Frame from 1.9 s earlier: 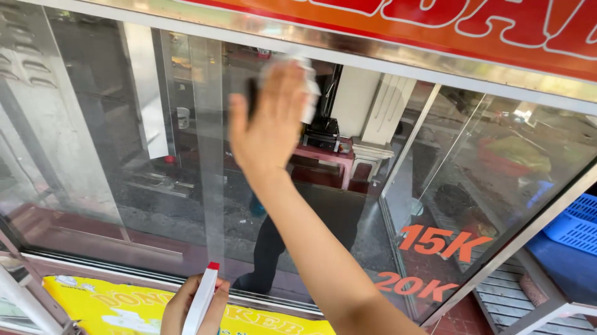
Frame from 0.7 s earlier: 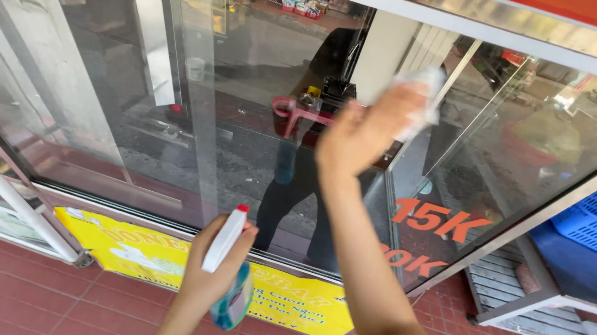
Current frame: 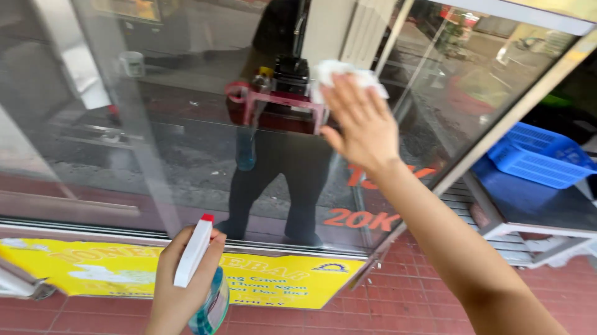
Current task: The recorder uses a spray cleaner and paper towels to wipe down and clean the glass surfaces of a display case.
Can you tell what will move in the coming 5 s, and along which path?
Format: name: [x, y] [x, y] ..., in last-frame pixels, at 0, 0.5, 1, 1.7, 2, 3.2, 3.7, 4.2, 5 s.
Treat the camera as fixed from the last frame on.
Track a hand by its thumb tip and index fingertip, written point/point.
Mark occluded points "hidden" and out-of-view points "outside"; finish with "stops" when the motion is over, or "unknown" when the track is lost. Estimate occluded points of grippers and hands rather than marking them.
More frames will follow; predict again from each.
spray bottle of blue cleaner: [202, 276] [212, 274] [94, 299] [238, 256] [208, 273] [80, 333] [179, 320] [295, 265] [316, 271]
white paper towels: [345, 82] [428, 125] [92, 102] [450, 136] [361, 135] [185, 201] [267, 192] [330, 238] [343, 252]
left hand: [218, 241]/[214, 239] [226, 241]/[225, 240] [118, 264]/[113, 260] [250, 229]/[246, 227] [217, 243]/[213, 242] [107, 291]/[104, 286] [195, 285]/[192, 282] [312, 245]/[304, 239] [331, 254]/[324, 248]
right hand: [322, 131]/[326, 87] [380, 118]/[420, 110] [99, 143]/[99, 101] [411, 156]/[440, 135] [319, 132]/[359, 130] [201, 216]/[180, 202] [276, 209]/[262, 199] [347, 235]/[332, 230] [371, 242]/[356, 239]

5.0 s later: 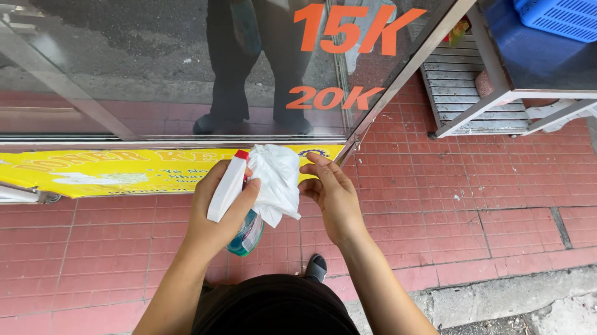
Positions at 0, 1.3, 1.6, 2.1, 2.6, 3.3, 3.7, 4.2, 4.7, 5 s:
spray bottle of blue cleaner: [237, 207] [247, 215] [237, 213] [230, 210] [231, 211] [227, 210] [223, 210] [234, 217] [230, 218] [228, 216]
white paper towels: [274, 182] [284, 186] [278, 197] [258, 187] [269, 187] [268, 188] [262, 192] [264, 191] [254, 184] [260, 183]
left hand: [258, 185]/[250, 178] [266, 190]/[257, 189] [255, 188]/[245, 188] [237, 177]/[231, 177] [251, 191]/[239, 177] [243, 190]/[231, 176] [238, 191]/[228, 176] [257, 197]/[242, 186] [238, 181]/[238, 183] [238, 182]/[235, 183]
right hand: [320, 164]/[305, 160] [299, 182]/[282, 183] [290, 199]/[280, 193] [286, 196]/[298, 178] [260, 199]/[263, 186] [282, 190]/[283, 190] [276, 192]/[280, 188] [252, 208]/[265, 183] [245, 210]/[261, 190] [273, 195]/[278, 191]

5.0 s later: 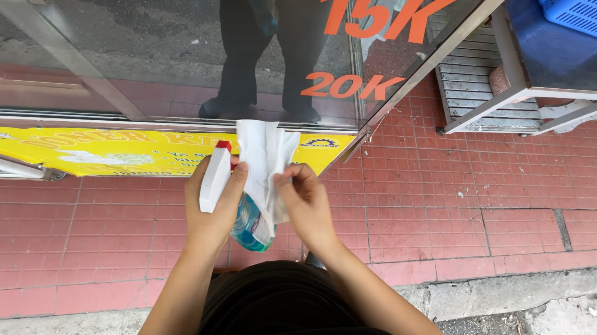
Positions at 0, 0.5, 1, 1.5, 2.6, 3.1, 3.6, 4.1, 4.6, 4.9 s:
spray bottle of blue cleaner: [233, 199] [222, 196] [235, 200] [218, 199] [244, 203] [235, 200] [226, 198] [231, 195] [230, 185] [236, 195]
white paper towels: [266, 167] [250, 170] [266, 167] [274, 172] [281, 161] [280, 185] [275, 174] [252, 150] [271, 175] [276, 182]
left hand: [244, 166]/[241, 167] [233, 165]/[228, 160] [244, 169]/[240, 165] [228, 166]/[225, 163] [257, 170]/[255, 168] [255, 174]/[245, 168] [241, 168]/[231, 164] [253, 170]/[240, 162] [252, 163]/[240, 156] [248, 164]/[247, 157]
right hand: [278, 181]/[283, 178] [325, 166]/[331, 159] [261, 180]/[269, 172] [312, 166]/[307, 170] [271, 197]/[294, 152] [306, 191]/[318, 159] [306, 172]/[300, 170] [253, 204]/[249, 177] [281, 169]/[274, 164] [298, 172]/[286, 175]

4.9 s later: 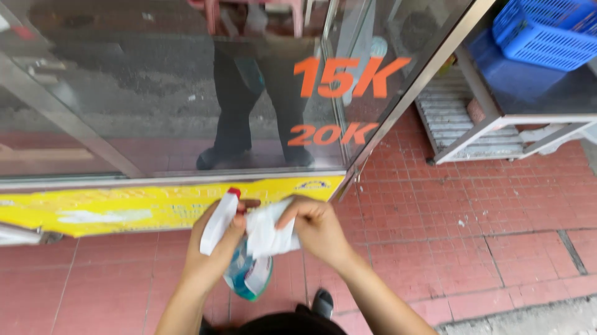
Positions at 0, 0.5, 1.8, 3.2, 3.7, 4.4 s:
spray bottle of blue cleaner: [235, 247] [254, 218] [158, 194] outside outside outside
white paper towels: [272, 229] [295, 198] [342, 9] hidden outside outside
left hand: [244, 216]/[244, 208] [278, 194]/[271, 183] [174, 165]/[174, 161] outside [10, 229]/[18, 220] outside
right hand: [292, 218]/[281, 222] [299, 191]/[298, 178] [336, 36]/outside outside outside outside

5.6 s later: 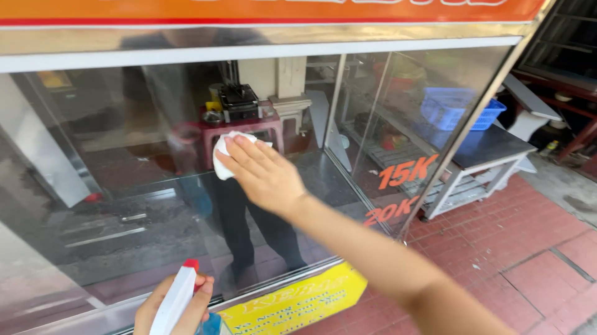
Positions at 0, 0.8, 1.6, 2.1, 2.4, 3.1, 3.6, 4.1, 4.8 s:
spray bottle of blue cleaner: [185, 312] [206, 300] [205, 299] outside outside outside [257, 314] [254, 320] outside
white paper towels: [235, 154] [263, 128] [215, 141] [452, 117] [235, 149] [465, 89] [402, 117] [358, 152] [258, 222]
left hand: [207, 288]/[203, 284] [229, 271]/[223, 273] [227, 272]/[222, 272] [177, 323]/[170, 322] outside outside [255, 286]/[246, 287] [256, 284]/[247, 281] [239, 310]/[233, 306]
right hand: [256, 163]/[245, 143] [280, 143]/[265, 123] [231, 152]/[219, 139] [436, 116]/[445, 104] [237, 170]/[233, 156] [448, 101]/[464, 88] [402, 130]/[394, 126] [363, 167]/[354, 154] [266, 223]/[256, 218]

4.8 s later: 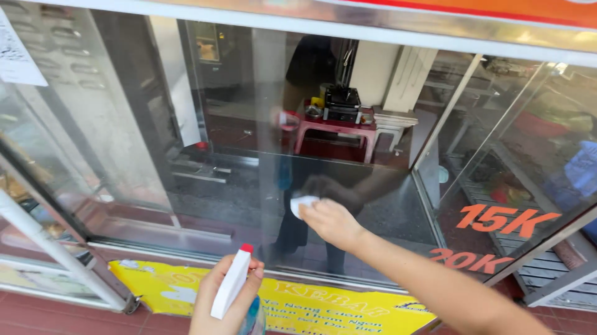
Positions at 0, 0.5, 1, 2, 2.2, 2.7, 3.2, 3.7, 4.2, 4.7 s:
spray bottle of blue cleaner: [239, 298] [213, 304] [217, 312] [264, 231] [275, 217] [269, 300] [217, 331] [245, 311] [257, 311] [282, 288]
white paper towels: [304, 206] [275, 130] [312, 72] [370, 240] [396, 230] [331, 112] [366, 105] [426, 83] [439, 100] [491, 107]
left hand: [257, 274]/[254, 267] [233, 281]/[229, 277] [240, 288]/[237, 282] [287, 193]/[284, 192] [296, 176]/[294, 179] [287, 267]/[285, 263] [237, 313]/[232, 306] [264, 285]/[263, 282] [276, 294]/[275, 289] [302, 267]/[301, 263]
right hand: [311, 211]/[304, 202] [276, 151]/[269, 144] [313, 104]/[302, 95] [382, 250]/[367, 242] [404, 241]/[389, 230] [326, 139]/[324, 136] [352, 134]/[350, 139] [399, 117]/[396, 113] [387, 140]/[382, 134] [467, 135]/[461, 123]

